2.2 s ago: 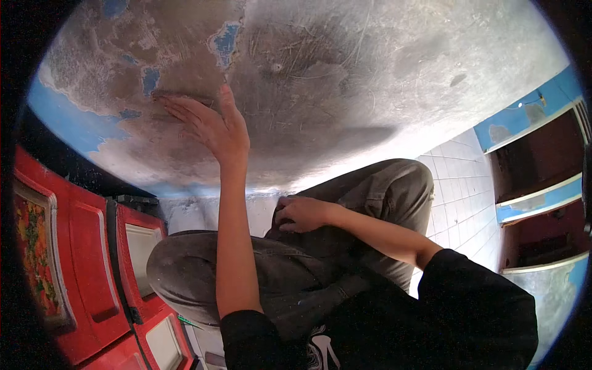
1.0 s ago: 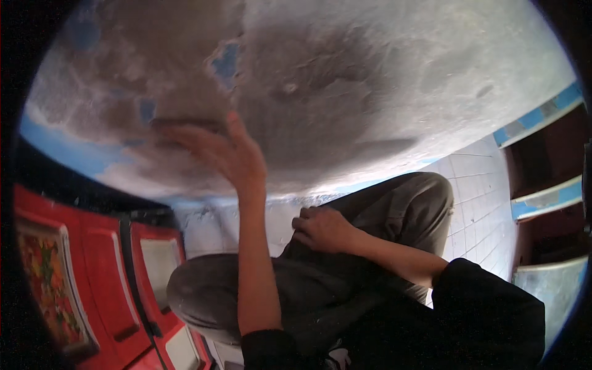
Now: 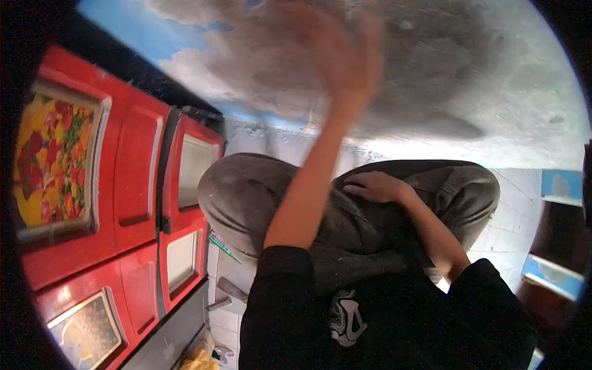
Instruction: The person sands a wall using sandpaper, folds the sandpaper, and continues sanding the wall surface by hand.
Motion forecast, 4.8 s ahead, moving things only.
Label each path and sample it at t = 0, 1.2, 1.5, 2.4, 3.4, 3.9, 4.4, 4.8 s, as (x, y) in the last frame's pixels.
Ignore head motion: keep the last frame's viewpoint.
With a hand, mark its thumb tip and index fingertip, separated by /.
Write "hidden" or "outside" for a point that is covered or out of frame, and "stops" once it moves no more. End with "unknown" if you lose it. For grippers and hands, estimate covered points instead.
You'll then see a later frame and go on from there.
folded brown sandpaper: hidden (303, 12) (288, 19) (252, 38) (518, 131) hidden hidden hidden
left hand: (385, 29)/(300, 2) (366, 21)/(287, 6) (372, 34)/outside (251, 38)/(232, 32) (416, 139)/(409, 133) (402, 142)/(402, 141) stops
right hand: (345, 189)/(345, 182) (340, 185)/(339, 176) (335, 183)/(337, 178) (338, 160)/(329, 153) (510, 131)/(512, 113) (470, 73)/(506, 67) (516, 58)/(553, 72) unknown

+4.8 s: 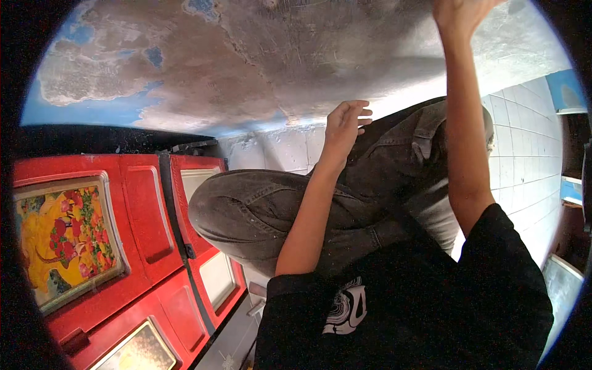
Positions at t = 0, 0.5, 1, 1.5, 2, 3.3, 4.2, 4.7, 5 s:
folded brown sandpaper: hidden outside outside outside hidden (474, 52) (428, 60) (400, 54) (469, 25)
left hand: (361, 104)/(367, 105) (361, 104)/(368, 108) (420, 102)/(423, 101) (360, 95)/(368, 95) (367, 98)/(376, 101) (385, 104)/(389, 106) (385, 112)/(389, 113) stops

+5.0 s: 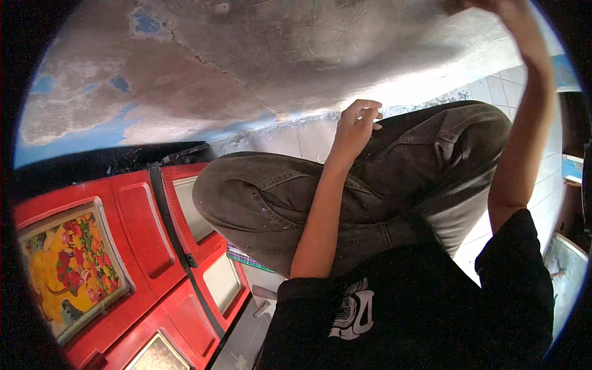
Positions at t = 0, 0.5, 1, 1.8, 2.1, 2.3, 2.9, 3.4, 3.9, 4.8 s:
folded brown sandpaper: (462, 5) (411, 17) (335, 75) (322, 78) (323, 79) (330, 77) (382, 48) (423, 10) outside hidden
left hand: (375, 107)/(380, 107) (368, 107)/(373, 105) (302, 91)/(300, 84) (381, 135)/(353, 86) (303, 100)/(279, 75) (330, 99)/(312, 72) (333, 105)/(333, 85) (344, 110)/(345, 99) (342, 115)/(348, 101) (341, 116)/(346, 103)
right hand: outside (405, 1)/(407, 11) (335, 98)/(338, 93) (335, 107)/(333, 100) (332, 107)/(326, 97) (321, 108)/(325, 99) (373, 60)/(376, 71) (410, 16)/(412, 25) outside/(449, 5) unknown

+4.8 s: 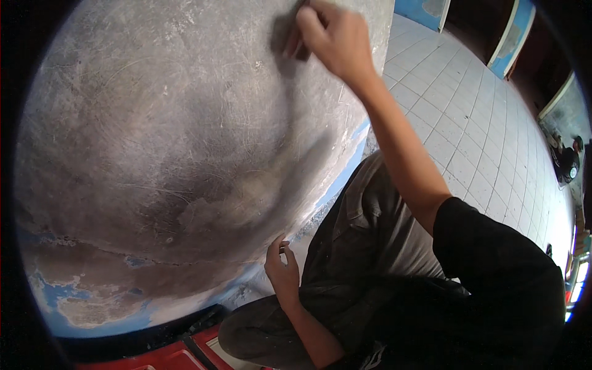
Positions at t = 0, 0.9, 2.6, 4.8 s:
folded brown sandpaper: (302, 33) (272, 57) (295, 101) (300, 80)
left hand: (285, 249)/(282, 237) (291, 248)/(288, 238) (303, 244)/(300, 236) unknown
right hand: (298, 16)/(306, 30) (250, 69)/(267, 70) (271, 118)/(302, 70) (273, 118)/(294, 69)

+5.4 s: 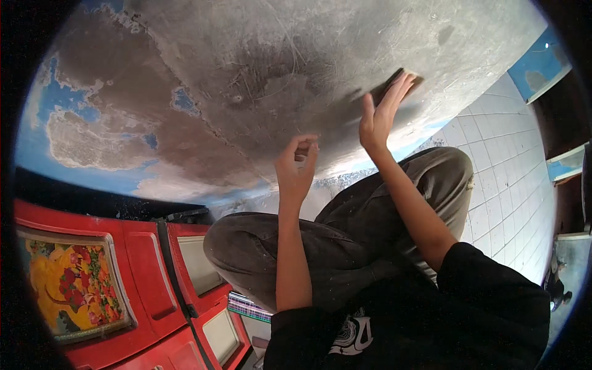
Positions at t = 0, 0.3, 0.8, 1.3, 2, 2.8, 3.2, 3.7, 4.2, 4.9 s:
folded brown sandpaper: (400, 87) (480, 40) (427, 59) (396, 89) (403, 84) (459, 74) (390, 86) (343, 94) (346, 92) (381, 97)
left hand: (314, 144)/(314, 138) (320, 153)/(317, 145) (319, 157)/(317, 152) (321, 155)/(319, 150) (321, 159)/(320, 153) (190, 185)/(173, 176) (170, 182)/(146, 172) (186, 165)/(170, 152) (336, 170)/(331, 166) (368, 168)/(356, 144)
right hand: (367, 89)/(411, 72) (469, 23)/(495, 29) (391, 55)/(439, 45) (370, 92)/(411, 73) (374, 87)/(411, 71) (441, 71)/(462, 67) (355, 95)/(393, 75) (316, 130)/(341, 92) (349, 120)/(326, 108) (382, 124)/(365, 103)

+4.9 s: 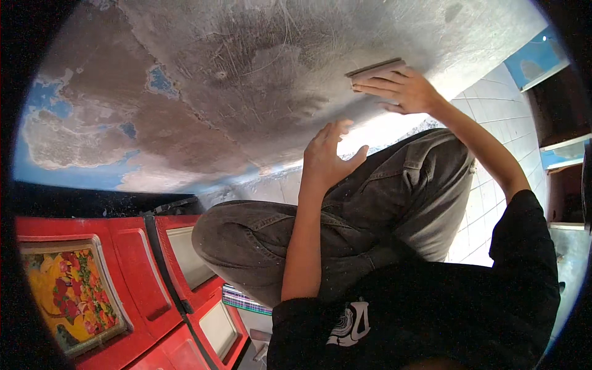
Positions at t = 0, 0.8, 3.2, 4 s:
folded brown sandpaper: (377, 73) (441, 7) hidden hidden
left hand: (364, 148)/(351, 123) (363, 150)/(343, 140) (354, 138)/(336, 141) (355, 139)/(337, 142)
right hand: (378, 101)/(360, 78) (424, 7)/outside outside (386, 3)/outside

